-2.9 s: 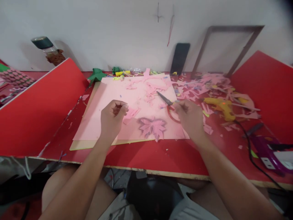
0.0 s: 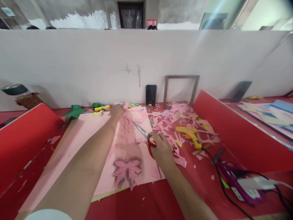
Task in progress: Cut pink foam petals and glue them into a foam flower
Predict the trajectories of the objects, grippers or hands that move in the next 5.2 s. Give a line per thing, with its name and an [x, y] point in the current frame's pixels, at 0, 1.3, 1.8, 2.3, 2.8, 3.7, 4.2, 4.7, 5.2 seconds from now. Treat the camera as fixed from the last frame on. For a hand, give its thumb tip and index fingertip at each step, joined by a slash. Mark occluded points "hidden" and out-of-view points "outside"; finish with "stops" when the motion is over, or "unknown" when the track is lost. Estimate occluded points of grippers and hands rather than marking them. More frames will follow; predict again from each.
red-handled scissors: [148, 137] [145, 143] [143, 154] [145, 148] [144, 151] [153, 143] [148, 150] [144, 151] [144, 152]
pink foam piece: hidden [118, 124] [114, 127] [121, 136] [125, 139] [122, 145] [124, 146] [126, 146] [126, 143]
right hand: [154, 143]/[149, 135] [148, 149]/[144, 142] [141, 160]/[144, 159] [140, 156]/[143, 154] [138, 159]/[140, 158] [144, 151]/[147, 143] [139, 156]/[140, 148] [136, 162]/[137, 156] [137, 157]/[143, 163]

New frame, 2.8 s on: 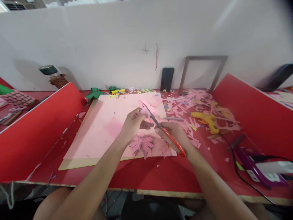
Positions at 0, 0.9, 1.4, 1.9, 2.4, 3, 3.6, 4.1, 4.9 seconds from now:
red-handled scissors: [159, 126] [167, 121] [163, 125] [160, 125] [160, 126] [164, 123] [162, 126] [159, 129] [160, 131]
pink foam piece: [145, 111] [142, 116] [145, 113] [147, 114] [146, 113] [144, 114] [136, 111] [140, 114] [141, 115]
left hand: [149, 116]/[147, 116] [144, 113]/[143, 119] [148, 111]/[142, 117] [150, 110]/[145, 117] [148, 111]/[144, 117] [148, 111]/[141, 117] [144, 112]/[139, 114] [143, 119]/[138, 109] [144, 117]/[137, 108]
right hand: [154, 132]/[155, 132] [159, 126]/[161, 121] [156, 128]/[155, 124] [153, 132]/[152, 130] [153, 130]/[158, 136] [157, 127]/[162, 132] [154, 132]/[157, 127] [154, 137]/[154, 135] [154, 136]/[158, 139]

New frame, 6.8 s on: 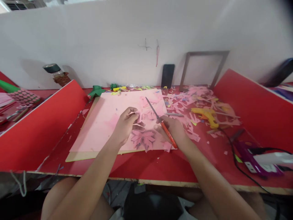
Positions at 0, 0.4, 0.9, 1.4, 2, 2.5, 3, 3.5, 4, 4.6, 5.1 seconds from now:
red-handled scissors: [160, 120] [159, 123] [158, 123] [157, 128] [157, 128] [158, 129] [157, 129] [157, 127] [161, 121] [158, 128] [159, 128]
left hand: [142, 115]/[139, 113] [141, 114]/[137, 113] [138, 111]/[136, 113] [140, 113]/[139, 116] [139, 114]/[137, 116] [139, 114]/[138, 117] [139, 113]/[138, 117] [139, 113]/[138, 116] [143, 115]/[140, 117] [142, 116]/[141, 121] [142, 115]/[140, 121]
right hand: [154, 126]/[158, 125] [152, 130]/[158, 126] [152, 131]/[155, 127] [151, 137]/[153, 132] [151, 138]/[153, 133] [150, 135]/[155, 135] [150, 134]/[158, 136] [151, 132]/[159, 135] [154, 126]/[157, 121] [153, 133]/[155, 134] [152, 133]/[155, 136]

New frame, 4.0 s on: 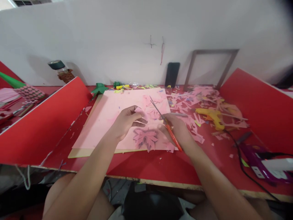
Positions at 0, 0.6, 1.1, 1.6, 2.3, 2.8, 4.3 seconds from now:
red-handled scissors: [164, 120] [162, 127] [162, 128] [164, 124] [167, 119] [162, 122] [160, 124]
pink foam piece: [141, 113] [143, 115] [144, 115] [142, 116] [138, 116] [140, 115] [148, 113]
left hand: [146, 114]/[143, 116] [146, 115]/[144, 120] [145, 114]/[143, 119] [147, 113]/[142, 120] [142, 115]/[135, 119] [144, 114]/[143, 120] [148, 110]/[140, 103]
right hand: [157, 126]/[160, 120] [156, 133]/[158, 133] [155, 133]/[158, 136] [158, 129]/[161, 132] [160, 124]/[161, 120] [158, 127]/[159, 123] [152, 131]/[155, 129]

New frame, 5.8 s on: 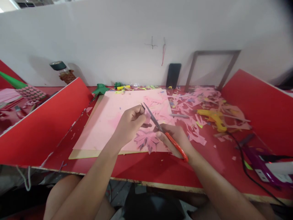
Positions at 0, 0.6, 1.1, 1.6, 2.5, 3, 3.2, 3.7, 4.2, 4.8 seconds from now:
red-handled scissors: [161, 129] [162, 129] [166, 122] [163, 122] [161, 127] [161, 127] [161, 127] [163, 124] [163, 123] [161, 129]
pink foam piece: [147, 117] [146, 116] [145, 115] [147, 113] [144, 110] [144, 111] [143, 112] [143, 111] [144, 111] [144, 113]
left hand: [150, 116]/[145, 121] [148, 116]/[145, 120] [148, 114]/[140, 116] [150, 113]/[148, 111] [148, 108]/[144, 114] [148, 110]/[146, 114] [147, 110]/[146, 114] [147, 109]/[144, 112] [149, 111]/[147, 114] [147, 113]/[140, 106]
right hand: [153, 136]/[155, 136] [154, 134]/[160, 136] [157, 131]/[159, 124] [157, 130]/[158, 126] [156, 133]/[156, 132] [155, 133]/[156, 132] [155, 133]/[158, 134] [156, 130]/[160, 132] [156, 130]/[157, 126] [153, 133]/[154, 133]

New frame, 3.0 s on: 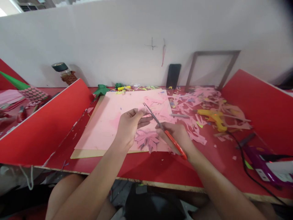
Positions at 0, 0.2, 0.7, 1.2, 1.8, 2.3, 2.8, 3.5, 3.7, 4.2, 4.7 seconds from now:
red-handled scissors: [162, 126] [161, 126] [164, 124] [164, 122] [161, 128] [161, 128] [167, 121] [163, 123] stops
left hand: [148, 109]/[147, 114] [148, 110]/[147, 113] [147, 109]/[144, 112] [149, 110]/[147, 114] [148, 113]/[141, 106] [149, 113]/[142, 106] [150, 113]/[143, 113] [148, 109]/[144, 106] [146, 109]/[142, 111] [148, 111]/[138, 118] [148, 115]/[146, 114]
right hand: [155, 132]/[157, 132] [155, 132]/[158, 133] [157, 129]/[161, 131] [157, 129]/[157, 125] [154, 133]/[155, 132] [154, 133]/[156, 134] [159, 129]/[162, 122] [156, 129]/[160, 127] stops

